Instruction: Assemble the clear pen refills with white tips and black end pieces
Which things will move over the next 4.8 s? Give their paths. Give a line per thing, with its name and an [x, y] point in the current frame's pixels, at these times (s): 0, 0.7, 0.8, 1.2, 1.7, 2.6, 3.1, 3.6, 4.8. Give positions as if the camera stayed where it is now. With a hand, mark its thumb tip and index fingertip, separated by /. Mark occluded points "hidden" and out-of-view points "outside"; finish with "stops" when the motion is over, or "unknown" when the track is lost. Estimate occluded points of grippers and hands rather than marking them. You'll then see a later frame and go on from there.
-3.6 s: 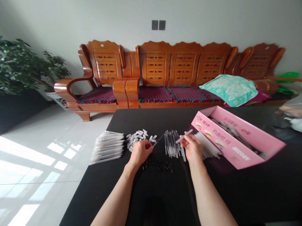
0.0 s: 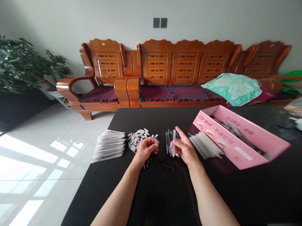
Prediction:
translucent pen barrel: [174, 143] [178, 135] [178, 136] [177, 138] [176, 140] stops
left hand: [160, 144]/[159, 144] [160, 142]/[159, 141] [161, 142]/[161, 136] [167, 146]/[167, 137] [163, 143]/[161, 143] [163, 143]/[161, 145] [164, 143]/[161, 142] [165, 146]/[161, 142] [165, 145]/[161, 147]
right hand: [175, 140]/[175, 128] [181, 138]/[181, 136] [181, 138]/[179, 135] [177, 138]/[172, 135] [175, 139]/[172, 140] [173, 140]/[170, 141] stops

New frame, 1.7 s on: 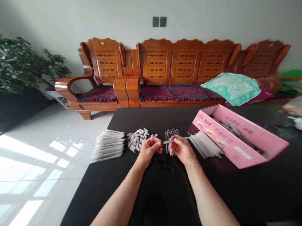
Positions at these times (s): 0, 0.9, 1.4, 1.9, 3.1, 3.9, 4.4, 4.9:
black pen end piece: [161, 143] [161, 144] [161, 143] [161, 144] [161, 144] [162, 147] [166, 149] hidden
left hand: [162, 142]/[161, 143] [163, 143]/[161, 144] [163, 143]/[161, 141] [165, 145]/[161, 141] [165, 144]/[161, 146] [166, 146]/[163, 150] [170, 151]/[167, 154] [148, 139]/[151, 134]

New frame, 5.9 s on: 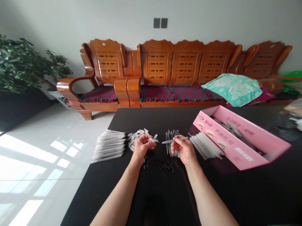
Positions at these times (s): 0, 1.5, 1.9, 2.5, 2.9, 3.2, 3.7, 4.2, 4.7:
translucent pen barrel: [175, 140] [172, 143] [132, 136] [110, 141] hidden hidden hidden hidden hidden
white pen cap: [153, 140] [163, 146] hidden hidden hidden hidden hidden hidden hidden
translucent pen barrel: hidden hidden hidden hidden hidden [184, 150] [184, 150] [184, 151] [184, 143]
left hand: [156, 141]/[152, 139] [166, 146]/[166, 146] [127, 139]/[128, 138] [99, 145]/[100, 143] [104, 137]/[103, 133] [141, 136]/[142, 134] [148, 143]/[151, 142] [147, 143]/[150, 142] [153, 144]/[155, 144]
right hand: [176, 139]/[175, 139] [174, 140]/[173, 140] [181, 135]/[176, 134] [180, 136]/[176, 135] [179, 136]/[174, 136] [189, 137]/[188, 138] [190, 144]/[192, 145] [185, 145]/[186, 148] [184, 139]/[184, 141]

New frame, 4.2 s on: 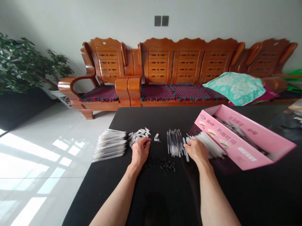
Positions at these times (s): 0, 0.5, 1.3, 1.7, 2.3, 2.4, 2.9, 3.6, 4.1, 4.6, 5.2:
translucent pen barrel: [186, 150] [186, 142] [178, 139] [185, 135] [190, 134] [190, 134] [177, 140] [186, 137] [186, 135] [185, 137] [182, 140]
thin pen refill: hidden hidden [162, 140] [162, 139] [170, 144] [170, 144] hidden hidden hidden hidden hidden
left hand: [149, 142]/[152, 141] [154, 144]/[157, 143] [158, 149]/[160, 147] [156, 148]/[158, 144] [160, 151]/[163, 150] [160, 151]/[164, 150] [163, 145]/[164, 140] [151, 155]/[154, 154] [152, 157]/[152, 157] [153, 154]/[156, 154] [157, 156]/[159, 156]
right hand: [186, 144]/[188, 148] [186, 139]/[186, 141] [178, 137]/[179, 137] [184, 135]/[186, 135] [189, 134]/[192, 133] [188, 135]/[190, 134] [179, 137]/[180, 130] [183, 139]/[183, 133] [184, 137]/[184, 133] [182, 138]/[181, 133] [183, 136]/[182, 128]

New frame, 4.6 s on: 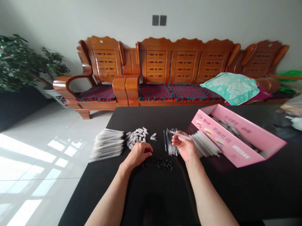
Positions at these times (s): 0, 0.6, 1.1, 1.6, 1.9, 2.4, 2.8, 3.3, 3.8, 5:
translucent pen barrel: [182, 136] [179, 139] [173, 138] stops
black pen end piece: hidden [154, 154] [162, 149] [161, 148] stops
left hand: [150, 154]/[153, 153] [154, 155]/[157, 155] [164, 149]/[163, 147] [164, 148]/[160, 147] [163, 148]/[160, 146] [164, 148]/[160, 147] [161, 145]/[160, 152] [161, 144]/[161, 151] [160, 144]/[161, 151] [161, 145]/[160, 148]
right hand: [179, 137]/[178, 132] [180, 135]/[179, 127] [173, 137]/[173, 132] [171, 139]/[172, 135] [171, 139]/[172, 136] stops

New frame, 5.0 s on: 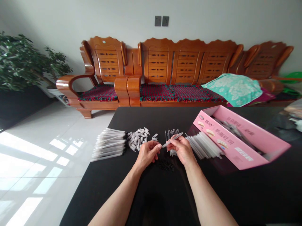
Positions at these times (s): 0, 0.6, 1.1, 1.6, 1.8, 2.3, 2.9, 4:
translucent pen barrel: [172, 139] [172, 141] [172, 146] [172, 145] [171, 146] [170, 146] [173, 140] [172, 142]
black pen end piece: [161, 147] [165, 151] [177, 158] [178, 156] [179, 157] [179, 152] hidden hidden
white pen cap: hidden hidden hidden hidden [142, 140] [144, 142] [153, 141] [162, 145]
left hand: [162, 146]/[161, 148] [164, 150]/[161, 151] [149, 143]/[150, 142] [143, 139]/[145, 138] [143, 140]/[145, 138] [148, 142]/[148, 141] [156, 142]/[153, 142] [163, 146]/[162, 149]
right hand: [171, 139]/[172, 139] [172, 139]/[170, 136] [171, 142]/[168, 138] [171, 142]/[168, 140] [171, 143]/[167, 142] [172, 144]/[166, 142] [174, 138]/[171, 139] [172, 139]/[169, 141]

